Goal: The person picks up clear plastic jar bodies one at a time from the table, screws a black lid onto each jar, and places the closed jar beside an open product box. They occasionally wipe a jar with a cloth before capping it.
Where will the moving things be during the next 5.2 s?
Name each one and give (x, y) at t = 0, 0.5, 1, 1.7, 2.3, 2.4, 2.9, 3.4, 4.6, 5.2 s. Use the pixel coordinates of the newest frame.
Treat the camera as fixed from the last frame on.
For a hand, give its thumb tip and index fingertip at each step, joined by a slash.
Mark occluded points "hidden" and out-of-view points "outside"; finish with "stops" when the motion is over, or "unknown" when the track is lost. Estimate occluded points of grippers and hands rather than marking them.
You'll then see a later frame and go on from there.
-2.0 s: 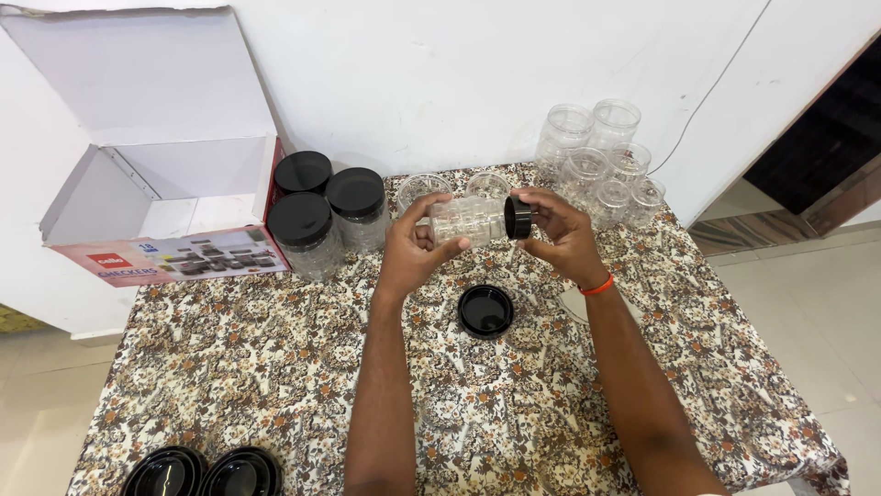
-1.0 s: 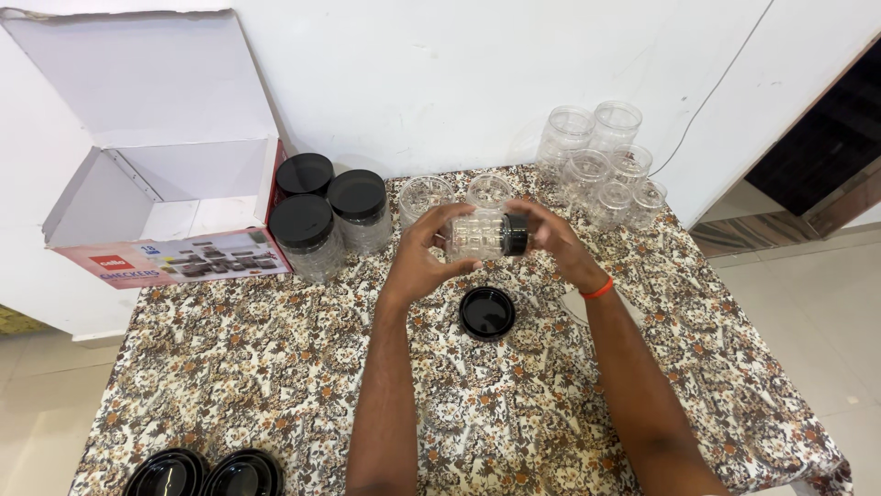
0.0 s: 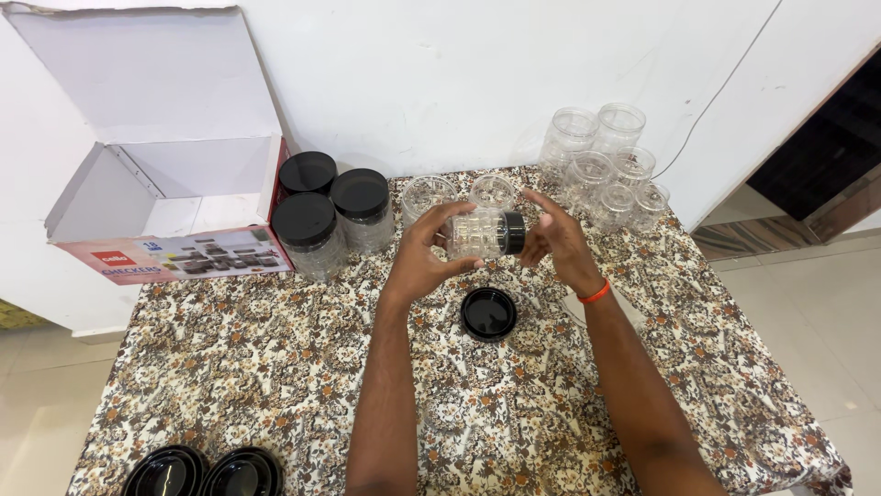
small clear plastic jar: (478, 234) (478, 234) (489, 241) (494, 236) (521, 161) (499, 165) (489, 205) stops
small black lid: (512, 233) (513, 233) (523, 239) (529, 234) (543, 174) (521, 173) (490, 187) stops
medium black lid: (487, 313) (487, 313) (487, 313) (487, 313) (487, 313) (487, 313) (487, 313) (487, 313) (455, 135) (413, 203)
left hand: (485, 267)/(475, 208) (485, 268)/(475, 208) (494, 275)/(496, 221) (507, 271)/(494, 207) (481, 270)/(466, 229) (480, 269)/(465, 227) (476, 269)/(461, 231) (476, 268)/(462, 232) (398, 203)/(439, 211) (419, 218)/(412, 208)
right hand: (532, 216)/(529, 197) (533, 234)/(525, 196) (522, 239)/(511, 224) (541, 225)/(523, 206) (525, 188)/(554, 158) (505, 189)/(527, 159) (483, 198)/(494, 177) (491, 198)/(496, 189) (563, 180)/(559, 170) (532, 208)/(529, 216)

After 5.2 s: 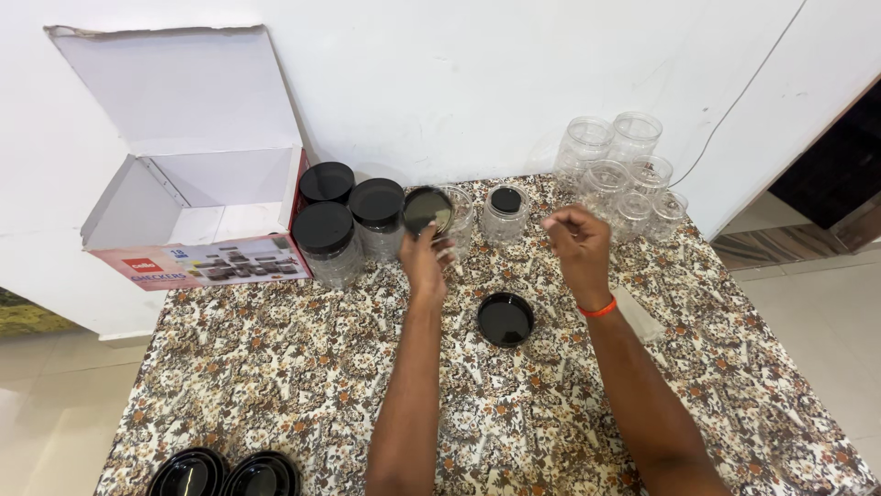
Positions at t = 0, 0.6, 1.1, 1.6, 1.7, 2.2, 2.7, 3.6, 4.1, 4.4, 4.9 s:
small black lid: (505, 200) (505, 200) hidden hidden hidden hidden (515, 232) (517, 230) (522, 233) hidden hidden
medium clear plastic jar: (504, 218) (504, 218) (504, 218) (504, 218) (504, 218) (504, 220) (488, 234) (488, 232) (495, 235) (502, 239) (486, 232)
medium black lid: (428, 212) (505, 282) (498, 195) (501, 198) (503, 197) (547, 211) (532, 229) (552, 228) (540, 233) (549, 240) (530, 228)
left hand: (433, 226)/(426, 217) (489, 266)/(490, 262) (506, 396)/(569, 391) outside outside (507, 240)/(462, 195) (489, 247)/(463, 201) (486, 250)/(460, 200) (495, 265)/(469, 201) (504, 268)/(481, 204) (488, 246)/(462, 202)
right hand: (546, 218)/(543, 225) (496, 272)/(482, 259) (486, 206)/(490, 173) (489, 215)/(491, 186) (491, 214)/(494, 184) (537, 214)/(542, 179) (531, 260)/(529, 203) (549, 256)/(548, 203) (547, 256)/(538, 208) (592, 211)/(550, 202) (547, 271)/(544, 191)

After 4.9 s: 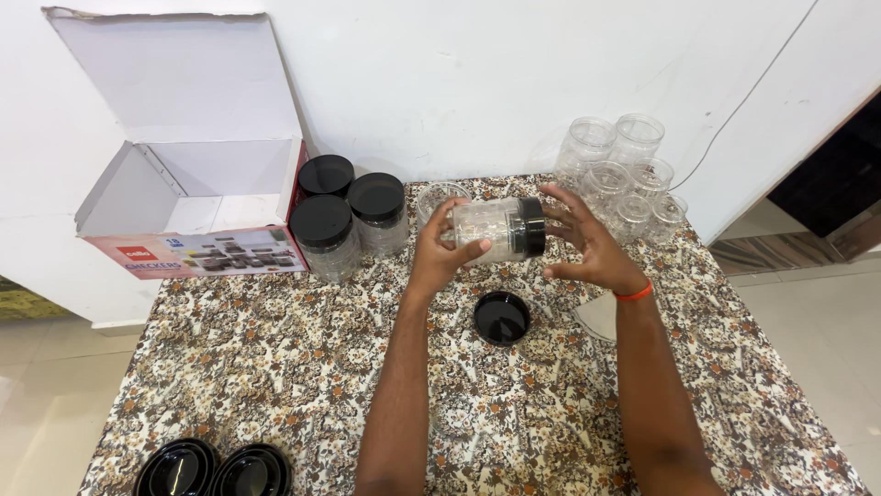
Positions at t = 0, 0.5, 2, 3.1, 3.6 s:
medium clear plastic jar: (487, 230) (506, 250) (438, 228) hidden hidden
medium black lid: (531, 227) (544, 245) (438, 206) hidden hidden
large clear plastic jar: (439, 208) (439, 208) (439, 208) (435, 230) (465, 220)
large black lid: (501, 318) (501, 318) (493, 312) (443, 201) (524, 200)
left hand: (489, 244)/(465, 199) (501, 286)/(506, 226) (444, 274)/(417, 222) (436, 263)/(411, 222) (457, 239)/(433, 196)
right hand: (548, 271)/(547, 191) (550, 211)/(524, 252) (498, 346)/(469, 287) (426, 227)/(447, 188) (522, 228)/(515, 200)

